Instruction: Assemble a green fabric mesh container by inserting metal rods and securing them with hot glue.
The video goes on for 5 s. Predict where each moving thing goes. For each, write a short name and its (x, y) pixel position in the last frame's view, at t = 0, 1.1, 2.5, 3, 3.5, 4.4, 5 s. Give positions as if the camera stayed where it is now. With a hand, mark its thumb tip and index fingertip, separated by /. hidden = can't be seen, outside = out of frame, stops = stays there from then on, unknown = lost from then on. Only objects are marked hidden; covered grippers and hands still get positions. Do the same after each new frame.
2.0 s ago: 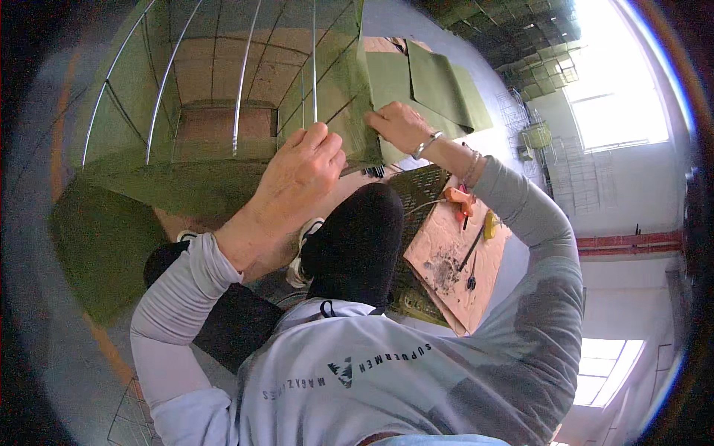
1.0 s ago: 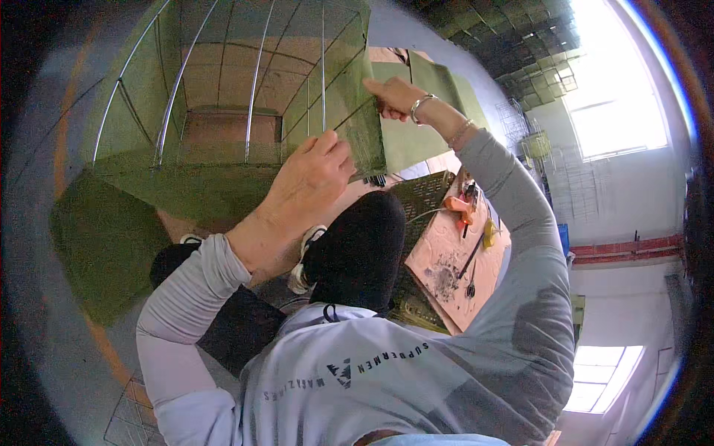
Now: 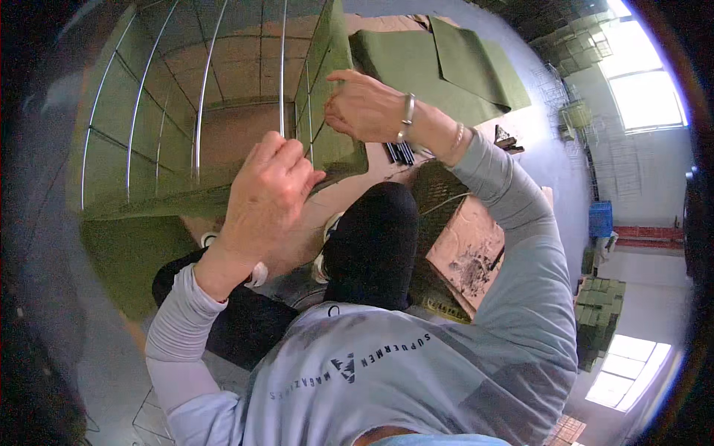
green mesh container with wire frame: (223, 100) (214, 117) (205, 104) (200, 96) (213, 91) (212, 85) (222, 88)
left hand: (316, 178)/(304, 175) (280, 162)/(284, 146) (240, 173)/(245, 151) (257, 159)/(253, 154) (288, 160)/(281, 160) (282, 173)/(277, 169) (278, 176)/(274, 171)
right hand: (325, 119)/(329, 117) (301, 189)/(302, 146) (267, 166)/(260, 143) (265, 135)/(263, 106) (362, 40)/(379, 51) outside outside

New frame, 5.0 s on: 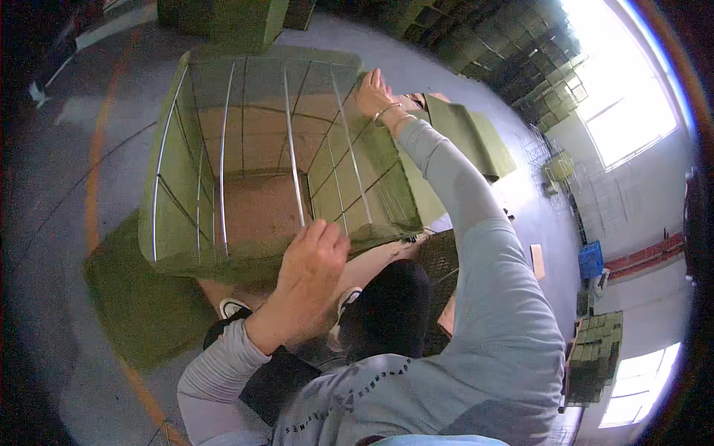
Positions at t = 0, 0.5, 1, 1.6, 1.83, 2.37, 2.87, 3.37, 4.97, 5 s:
green mesh container with wire frame: (271, 165) (250, 175) (276, 159) (275, 163) (281, 160) (298, 152) (284, 156) (300, 149) (272, 162) (274, 162)
left hand: (338, 255)/(335, 251) (316, 260)/(313, 257) (337, 247)/(335, 243) (339, 242)/(334, 241) (344, 241)/(338, 238) (351, 233)/(347, 232) (342, 239)/(337, 239) (324, 246)/(320, 245) (328, 242)/(324, 242) (332, 241)/(328, 241)
right hand: (360, 86)/(368, 69) (318, 91)/(329, 72) (364, 72)/(376, 63) (370, 106)/(379, 103) (376, 130)/(374, 115) (388, 98)/(395, 86) (362, 93)/(372, 78) (357, 101)/(364, 100) (355, 148)/(362, 116) (355, 143)/(367, 111)

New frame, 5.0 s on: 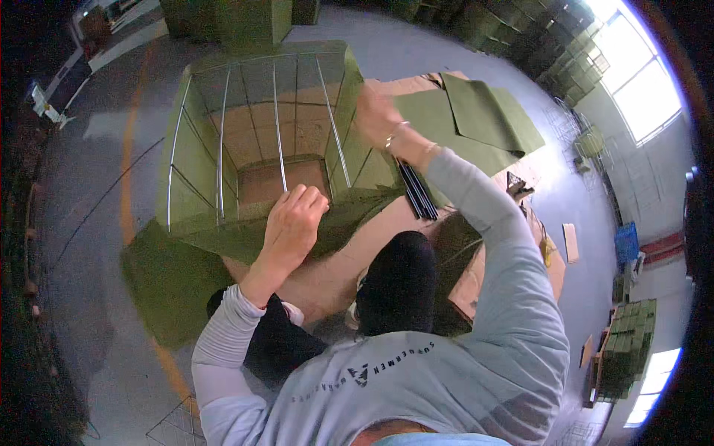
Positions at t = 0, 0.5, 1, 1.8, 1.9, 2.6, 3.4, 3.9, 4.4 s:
green mesh container with wire frame: (274, 145) (279, 148) (285, 153) (292, 144) (292, 143) (285, 148) (288, 153) (289, 153) (293, 147)
left hand: (323, 209)/(320, 209) (330, 201)/(326, 201) (336, 206)/(332, 206) (343, 207)/(339, 205) (346, 206)/(341, 204) (344, 189)/(341, 189) (344, 179)/(336, 183) (310, 199)/(309, 190) (300, 188)/(299, 177)
right hand: (355, 124)/(364, 92) (354, 131)/(359, 101) (377, 136)/(398, 140) (390, 106)/(399, 109) (390, 107)/(402, 109) (383, 115)/(398, 117) (362, 188)/(366, 163) (332, 190)/(331, 178) (316, 169)/(315, 164)

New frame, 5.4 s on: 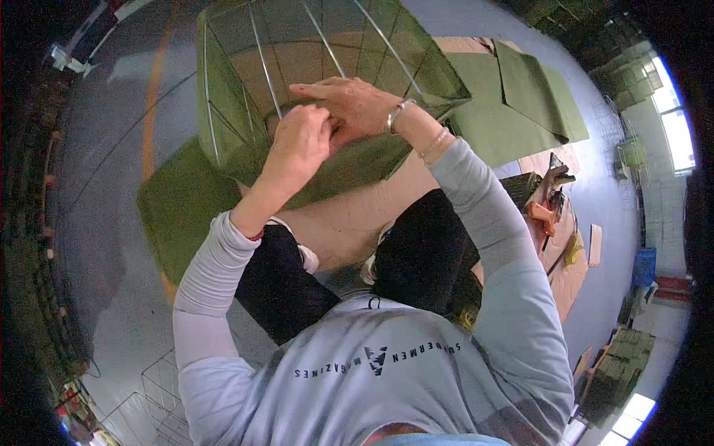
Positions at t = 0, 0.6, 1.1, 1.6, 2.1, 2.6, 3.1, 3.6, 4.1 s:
green mesh container with wire frame: (324, 87) (324, 86) (325, 93) (325, 90) (319, 89) (315, 91) (328, 100) (325, 83) (311, 95)
left hand: (328, 121)/(326, 123) (342, 138)/(339, 130) (298, 152)/(295, 138) (300, 149)/(296, 147) (311, 175)/(307, 160) (280, 186)/(279, 164) (235, 161)/(233, 147) (319, 148)/(318, 129) (280, 161)/(277, 146)
right hand: (327, 146)/(297, 90) (376, 108)/(388, 115) (345, 125)/(344, 102) (318, 121)/(336, 125) (324, 111)/(336, 106) (292, 160)/(285, 141) (328, 82)/(327, 64) (331, 128)/(342, 132) (347, 126)/(359, 114)

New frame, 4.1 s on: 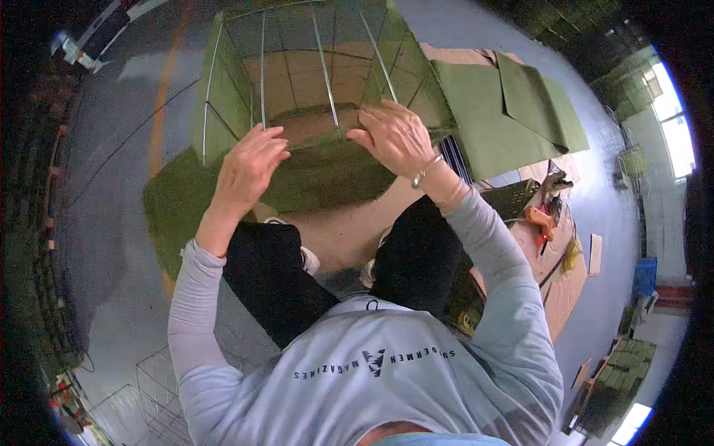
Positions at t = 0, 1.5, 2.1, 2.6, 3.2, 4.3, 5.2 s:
green mesh container with wire frame: (318, 95) (313, 110) (314, 105) (314, 107) (317, 102) (326, 92) (324, 91)
left hand: (285, 156)/(284, 142) (325, 131)/(334, 117) (303, 144)/(292, 121) (302, 148)/(297, 147) (292, 213)/(292, 194) (349, 144)/(349, 137) (380, 141)/(375, 138)
right hand: (350, 124)/(362, 114) (319, 129)/(327, 133) (320, 113)/(326, 82) (323, 146)/(317, 127) (320, 149)/(319, 141) (377, 139)/(377, 130) (435, 138)/(436, 129)

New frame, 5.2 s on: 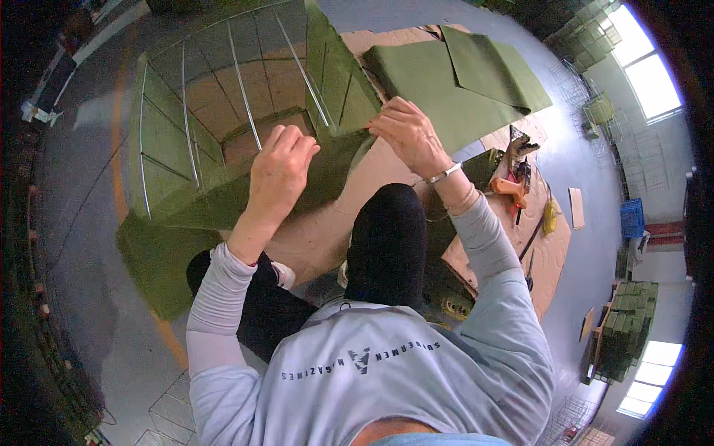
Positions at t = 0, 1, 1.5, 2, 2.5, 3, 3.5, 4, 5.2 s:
left hand: (314, 150)/(308, 148) (318, 147)/(310, 143) (316, 149)/(310, 144) (313, 148)/(310, 144) (316, 149)/(312, 145) (316, 148)/(311, 146) (323, 149)/(314, 149) (332, 149)/(322, 149) (296, 172)/(285, 146)
right hand: (373, 133)/(373, 124) (367, 137)/(358, 127) (361, 138)/(357, 129) (370, 109)/(365, 99) (374, 120)/(377, 114) (375, 106)/(394, 108) (360, 73)/(381, 79) (348, 42)/(363, 49) (373, 85)/(381, 88)

